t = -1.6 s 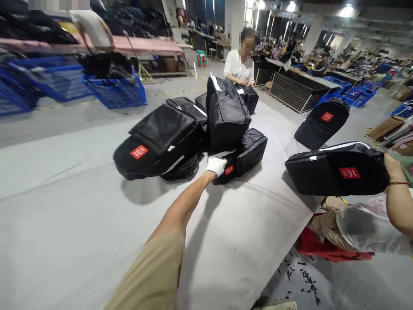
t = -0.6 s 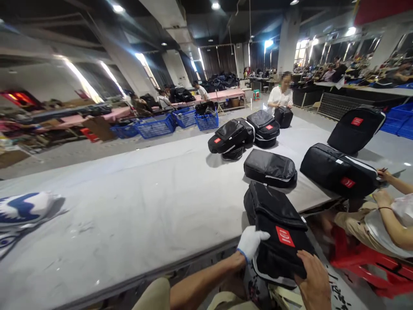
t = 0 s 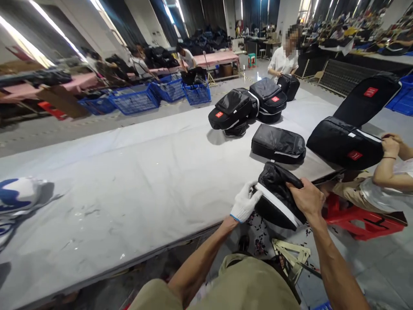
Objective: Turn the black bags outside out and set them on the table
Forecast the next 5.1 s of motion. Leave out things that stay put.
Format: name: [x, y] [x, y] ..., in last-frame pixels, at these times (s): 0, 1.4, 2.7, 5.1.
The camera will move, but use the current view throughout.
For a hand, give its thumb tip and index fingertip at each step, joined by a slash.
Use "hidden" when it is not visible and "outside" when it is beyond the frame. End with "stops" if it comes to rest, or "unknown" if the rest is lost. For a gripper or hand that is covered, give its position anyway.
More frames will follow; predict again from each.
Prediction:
black inside-out backpack with white exterior: [281, 195] [290, 204] [276, 188] [266, 218]
left hand: [260, 190]/[257, 181] [264, 204]/[271, 200] [251, 223]/[261, 211] [264, 254]/[268, 246]
right hand: [289, 182]/[296, 187] [323, 206]/[330, 209] [308, 169]/[313, 172] [291, 228]/[292, 220]

